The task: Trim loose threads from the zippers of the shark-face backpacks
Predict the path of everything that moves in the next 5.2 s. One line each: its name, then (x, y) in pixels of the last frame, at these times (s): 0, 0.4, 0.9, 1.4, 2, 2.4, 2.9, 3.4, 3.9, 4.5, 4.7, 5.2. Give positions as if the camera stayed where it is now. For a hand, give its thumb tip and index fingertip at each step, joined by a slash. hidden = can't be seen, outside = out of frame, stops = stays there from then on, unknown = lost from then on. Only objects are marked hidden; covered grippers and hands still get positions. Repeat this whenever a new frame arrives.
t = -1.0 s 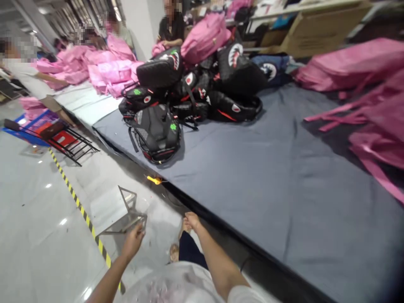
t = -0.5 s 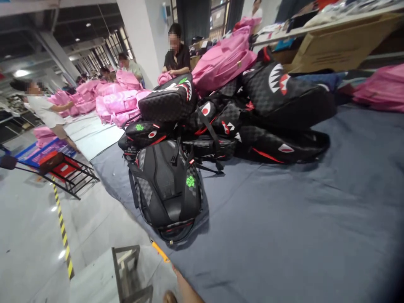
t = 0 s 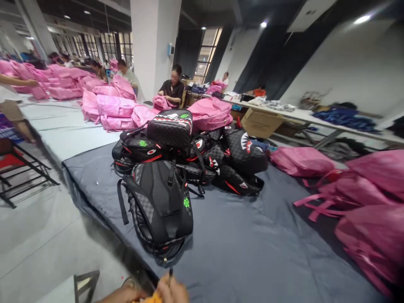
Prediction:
yellow air blow gun: (155, 297) (215, 260) outside outside (276, 268) (260, 257) outside outside outside outside outside outside
black checkered shark-face backpack with red lining: (159, 206) (159, 206) (155, 207) (241, 277) (241, 270) (233, 264) (237, 261) (245, 268) (239, 265) (244, 266) (245, 264) (257, 269)
left hand: (156, 300)/(146, 298) (191, 277)/(186, 280) (191, 226)/(185, 212) outside/(248, 279) (200, 241)/(204, 264) (198, 243)/(200, 256) outside outside (231, 285)/(235, 302) (215, 258)/(210, 250) (203, 245)/(206, 250) (213, 248)/(217, 263)
right hand: (165, 264)/(162, 270) (191, 263)/(195, 241) outside unknown

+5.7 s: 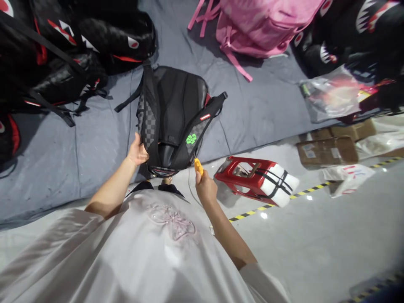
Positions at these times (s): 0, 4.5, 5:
yellow air blow gun: (198, 167) (185, 159) (187, 123)
black checkered shark-face backpack with red lining: (174, 118) (148, 110) (140, 107)
left hand: (136, 132)/(155, 137) (166, 97)/(154, 112) (130, 87)/(129, 107)
right hand: (196, 171)/(200, 172) (183, 159)/(184, 156) (185, 135)/(191, 133)

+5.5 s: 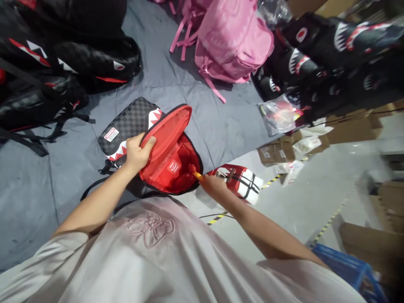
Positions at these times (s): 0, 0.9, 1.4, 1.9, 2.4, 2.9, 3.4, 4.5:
yellow air blow gun: (198, 176) (170, 156) (181, 163) (170, 155) (179, 168) (171, 167) (163, 167) (180, 147)
black checkered shark-face backpack with red lining: (151, 147) (167, 138) (168, 138) (169, 136) (160, 136) (162, 134) (165, 132) (170, 133)
left hand: (157, 137)/(144, 150) (171, 144)/(153, 151) (168, 138)/(150, 146) (187, 155)/(169, 155) (176, 141)/(157, 144) (173, 135)/(154, 139) (172, 133)/(153, 137) (162, 121)/(148, 121)
right hand: (192, 180)/(196, 180) (165, 161)/(167, 160) (177, 165)/(176, 166) (157, 152)/(159, 156) (181, 163)/(175, 171) unknown

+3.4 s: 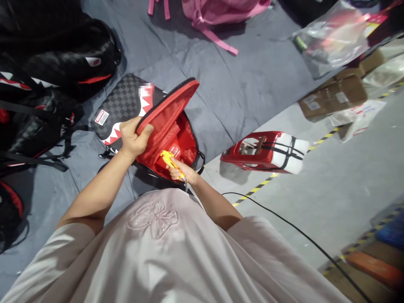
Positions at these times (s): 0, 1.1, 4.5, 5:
yellow air blow gun: (169, 159) (182, 133) (176, 173) (172, 160)
black checkered shark-face backpack with red lining: (146, 128) (158, 125) (165, 149) (159, 155)
left hand: (153, 126)/(137, 136) (140, 115)/(130, 119) (142, 154)/(146, 161) (129, 156)/(136, 161)
right hand: (169, 156)/(167, 167) (179, 137)/(182, 142) (181, 177)/(175, 163) (173, 169)/(178, 161)

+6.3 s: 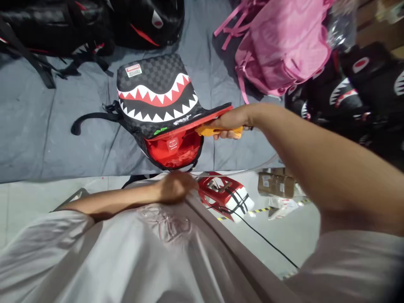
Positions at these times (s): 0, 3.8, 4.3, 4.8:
black checkered shark-face backpack with red lining: (163, 109) hidden hidden (306, 132)

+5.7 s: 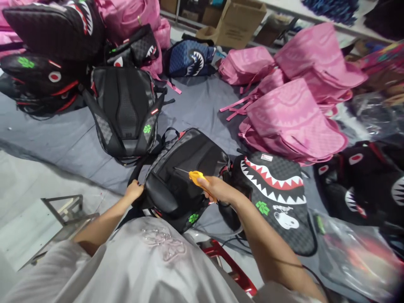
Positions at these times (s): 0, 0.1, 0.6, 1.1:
yellow air blow gun: (198, 179) (210, 166) (217, 165) (212, 176)
left hand: (141, 182)/(138, 178) (142, 189)/(136, 181) (136, 190)/(136, 186) unknown
right hand: (200, 170)/(203, 180) (200, 171)/(203, 180) (208, 166)/(210, 175) (215, 167)/(218, 175)

